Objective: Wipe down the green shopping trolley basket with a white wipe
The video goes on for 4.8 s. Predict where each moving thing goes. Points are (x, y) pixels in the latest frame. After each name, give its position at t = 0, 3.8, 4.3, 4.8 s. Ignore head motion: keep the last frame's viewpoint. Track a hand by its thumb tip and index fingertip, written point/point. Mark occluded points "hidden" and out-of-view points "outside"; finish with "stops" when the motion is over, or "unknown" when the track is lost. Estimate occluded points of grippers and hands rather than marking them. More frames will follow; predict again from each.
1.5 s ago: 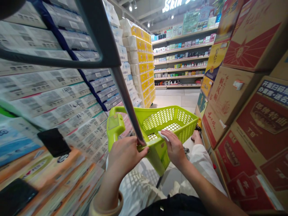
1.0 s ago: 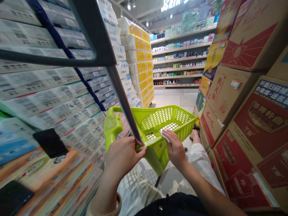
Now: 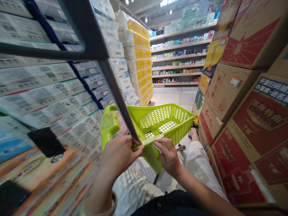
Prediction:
green shopping trolley: (151, 127) hidden hidden (148, 133)
white wipe: (158, 143) hidden hidden (165, 135)
left hand: (142, 146)/(137, 147) (183, 150)/(184, 149) (175, 151)/(173, 158) (176, 163)/(173, 159)

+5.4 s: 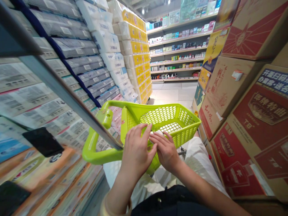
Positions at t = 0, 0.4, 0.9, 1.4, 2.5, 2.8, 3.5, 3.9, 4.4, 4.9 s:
green shopping trolley: (151, 122) (148, 125) (146, 128) (146, 128) (146, 129) (144, 125) stops
white wipe: (155, 134) (152, 135) (162, 131) (162, 131) (162, 131) (168, 130) (167, 130) (167, 129) (173, 129) (165, 132)
left hand: (152, 142)/(152, 126) (150, 145)/(149, 131) (149, 144)/(148, 139) (149, 142)/(149, 141) (149, 142)/(148, 140) (150, 139)/(146, 137) (155, 139)/(152, 137) (156, 139)/(153, 138) stops
right hand: (159, 143)/(151, 137) (160, 143)/(151, 136) (167, 138)/(158, 131) (167, 139)/(158, 130) (168, 138)/(160, 130) (172, 136)/(165, 128) (170, 135)/(162, 128) (171, 135)/(164, 128) (174, 134)/(168, 127) (170, 138)/(162, 130)

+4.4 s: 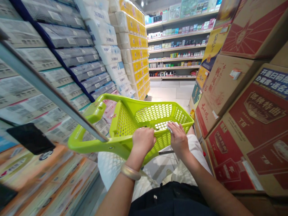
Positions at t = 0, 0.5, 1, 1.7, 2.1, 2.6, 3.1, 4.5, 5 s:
green shopping trolley: (140, 123) (140, 123) (140, 123) (139, 123) (139, 123) (139, 123) (138, 119) (144, 99) (144, 97)
white wipe: (170, 127) (162, 129) (156, 132) (163, 129) (166, 128) (158, 130) (155, 125) (171, 101) (164, 100)
left hand: (154, 137)/(151, 136) (153, 137)/(151, 136) (153, 137)/(151, 136) (152, 137)/(150, 137) (152, 137)/(150, 137) (151, 136)/(149, 136) (150, 132)/(147, 132) (151, 107)/(148, 108) (147, 102)/(144, 103)
right hand: (171, 132)/(164, 125) (166, 135)/(159, 127) (163, 138)/(154, 130) (167, 135)/(160, 127) (169, 134)/(162, 126) (164, 136)/(156, 128) (161, 131)/(153, 125) (173, 105)/(168, 101) (165, 104)/(160, 100)

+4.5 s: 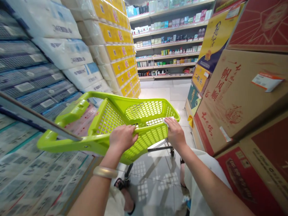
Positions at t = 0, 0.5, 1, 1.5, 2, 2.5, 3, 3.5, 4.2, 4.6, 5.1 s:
green shopping trolley: (126, 121) (126, 116) (126, 113) (127, 113) (128, 113) (129, 112) stops
white wipe: (166, 121) (155, 118) (146, 117) (155, 113) (163, 112) (169, 110) (171, 110) (165, 112) (171, 111) (167, 111) (172, 114)
left hand: (136, 134)/(133, 133) (130, 124)/(128, 124) (145, 123)/(146, 118) (149, 116)/(150, 116) (149, 117)/(150, 117) (150, 117)/(150, 116) (150, 116)/(150, 116) (150, 116)/(150, 116) (150, 117)/(150, 116) stops
right hand: (168, 127)/(161, 120) (157, 125)/(149, 119) (151, 123)/(143, 117) (158, 119)/(150, 113) (166, 117)/(159, 111) (171, 115)/(165, 109) (171, 114)/(167, 109) (168, 116)/(162, 110) (171, 115)/(166, 109) (169, 115)/(164, 110) (174, 115)/(169, 113)

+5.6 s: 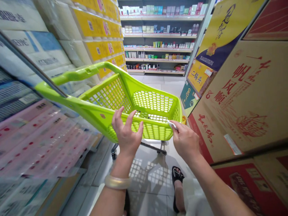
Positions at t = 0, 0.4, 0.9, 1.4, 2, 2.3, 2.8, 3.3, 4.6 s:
green shopping trolley: (130, 105) (136, 103) (140, 102) (146, 103) stops
white wipe: (171, 125) (158, 129) (156, 128) (155, 128) (173, 122) (154, 130) (163, 126) (171, 123) (150, 130)
left hand: (140, 122)/(137, 112) (161, 137)/(157, 120) (155, 132)/(149, 118) (149, 132)/(146, 123) (150, 132)/(145, 122) (147, 131)/(146, 121) (148, 133)/(145, 121) (148, 133)/(145, 121) (145, 131)/(145, 122)
right hand: (175, 126)/(169, 122) (164, 135)/(153, 126) (164, 133)/(153, 128) (161, 136)/(150, 128) (176, 128)/(168, 119) (161, 139)/(150, 130) (170, 133)/(160, 124) (176, 129)/(168, 120) (158, 139)/(147, 133)

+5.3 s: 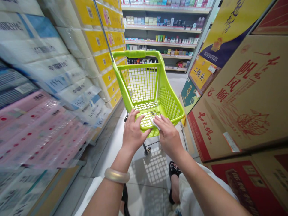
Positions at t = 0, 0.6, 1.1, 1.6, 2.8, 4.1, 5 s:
green shopping trolley: (148, 98) (148, 98) (147, 98) (145, 98) (140, 101) (159, 101) (157, 100)
white wipe: (156, 122) (146, 126) (155, 123) (159, 123) (145, 130) (150, 123) (160, 116)
left hand: (147, 127)/(145, 117) (144, 127)/(145, 117) (146, 128)/(145, 117) (141, 127)/(141, 114) (130, 127)/(131, 133) (147, 135)/(143, 129) (143, 134)/(142, 127)
right hand: (159, 130)/(148, 121) (154, 135)/(142, 129) (160, 133)/(149, 126) (166, 129)/(155, 123) (153, 137)/(140, 135) (158, 132)/(146, 128) (164, 125)/(154, 118)

